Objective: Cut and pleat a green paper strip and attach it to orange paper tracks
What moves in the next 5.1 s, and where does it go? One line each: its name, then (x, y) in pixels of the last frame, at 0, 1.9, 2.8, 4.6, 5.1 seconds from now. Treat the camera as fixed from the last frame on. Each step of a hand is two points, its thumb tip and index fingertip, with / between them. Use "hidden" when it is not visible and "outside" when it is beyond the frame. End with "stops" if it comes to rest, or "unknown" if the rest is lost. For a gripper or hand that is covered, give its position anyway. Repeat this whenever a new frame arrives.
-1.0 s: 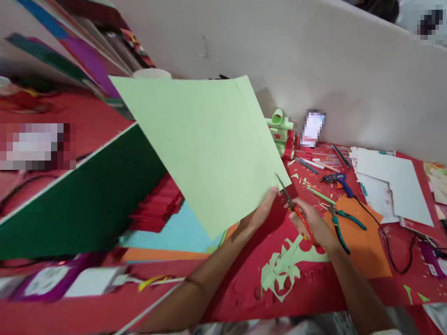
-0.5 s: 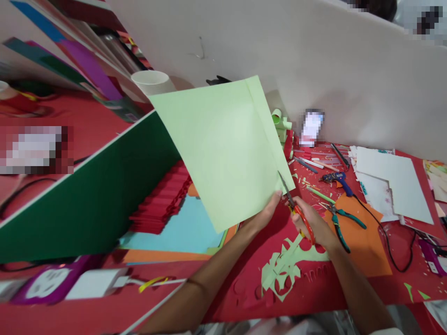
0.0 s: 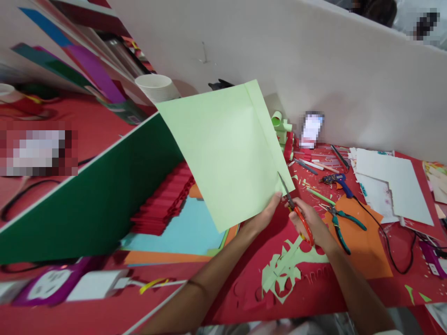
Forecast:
large light green paper sheet: (229, 151) (249, 159) (247, 158) (255, 162) (264, 168)
left hand: (283, 189)/(285, 205) (287, 196)/(284, 190) (287, 195)/(288, 198) (295, 202)/(293, 222) unknown
right hand: (286, 213)/(285, 211) (289, 210)/(289, 207) (290, 210)/(301, 182) (294, 205)/(307, 181) (295, 205)/(306, 182)

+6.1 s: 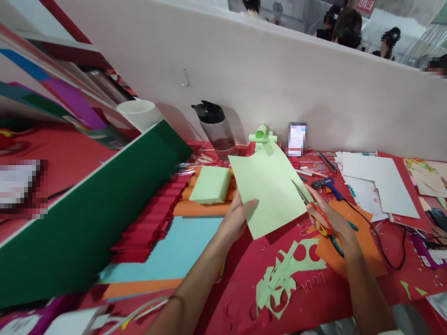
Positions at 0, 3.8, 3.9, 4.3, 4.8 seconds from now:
large light green paper sheet: (268, 188) (260, 181) stops
right hand: (305, 204)/(308, 187) (302, 207)/(308, 184) (302, 206)/(307, 184) (301, 207)/(306, 186) (300, 209)/(313, 200)

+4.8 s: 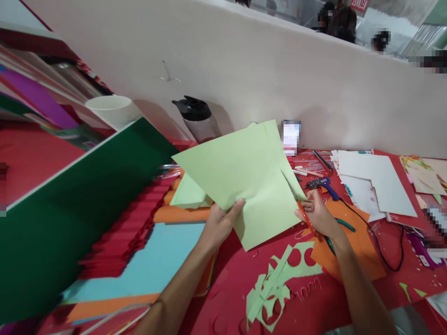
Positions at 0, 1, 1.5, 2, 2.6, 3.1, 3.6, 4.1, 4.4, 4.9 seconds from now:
large light green paper sheet: (248, 181) (261, 191) (262, 194) (247, 178) (253, 186) (249, 185) (248, 186) (253, 188) stops
right hand: (293, 212)/(308, 201) (294, 209)/(300, 209) (296, 206)/(299, 204) (291, 215)/(299, 212) (294, 211)/(303, 217) (292, 210)/(297, 215) (290, 210)/(295, 214) (293, 209)/(300, 214) stops

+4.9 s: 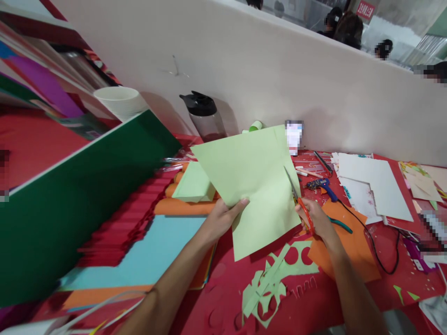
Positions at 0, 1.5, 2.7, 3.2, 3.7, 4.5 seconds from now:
large light green paper sheet: (253, 186) (257, 190) (259, 194) (261, 199) (262, 199) (266, 206)
left hand: (251, 198)/(254, 191) (253, 200)/(257, 192) (254, 203)/(257, 193) (255, 207)/(258, 197) (255, 208)/(257, 197) (259, 211)/(262, 203)
right hand: (291, 207)/(300, 213) (291, 206)/(298, 212) (291, 205)/(300, 212) (293, 205)/(298, 211) (292, 204)/(300, 211) (299, 200)/(300, 209)

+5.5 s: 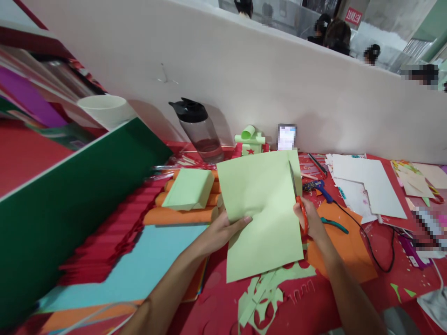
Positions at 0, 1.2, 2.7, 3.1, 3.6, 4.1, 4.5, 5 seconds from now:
large light green paper sheet: (261, 211) (264, 216) (262, 226) (231, 192) (234, 223) (195, 176) (215, 177) (234, 184)
orange and yellow handled scissors: (298, 199) (301, 196) (308, 198) (306, 196) (302, 208) (297, 221) (327, 202) (324, 204)
light green paper strip: (296, 173) (301, 175) (308, 174) (299, 205) (262, 221) (275, 243) (269, 248) (266, 259)
left hand: (252, 217)/(257, 206) (255, 222)/(261, 213) (255, 230)/(260, 214) (238, 214)/(244, 201) (259, 230)/(261, 230) (237, 201)/(227, 223) (236, 200)/(234, 192) (243, 205)/(240, 199)
right hand: (291, 202)/(296, 211) (294, 197)/(300, 208) (298, 197)/(307, 209) (301, 205)/(293, 211) unknown

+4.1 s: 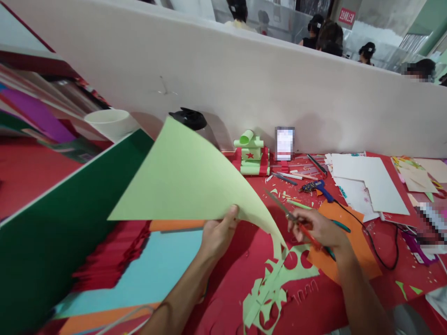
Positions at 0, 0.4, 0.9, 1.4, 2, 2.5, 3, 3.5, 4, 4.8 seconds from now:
large light green paper sheet: (197, 181) (216, 182) (234, 188) (281, 197) (269, 185) (243, 206) stops
orange and yellow handled scissors: (297, 221) (327, 201) (324, 204) stops
light green paper strip: (277, 244) (271, 249) (269, 260) (253, 249) (232, 234) (259, 222) (274, 201) (272, 200) (269, 197) (268, 198)
left hand: (237, 205)/(229, 227) (237, 203)/(234, 196) (244, 208)/(241, 202) unknown
right hand: (293, 234)/(291, 231) (332, 208)/(327, 201) (317, 206)/(313, 197) (314, 196)/(312, 187) (290, 205)/(289, 199) (271, 223)/(273, 206) (274, 218)/(275, 200) (276, 217)/(266, 215) (280, 211)/(267, 204) (276, 224)/(269, 216)

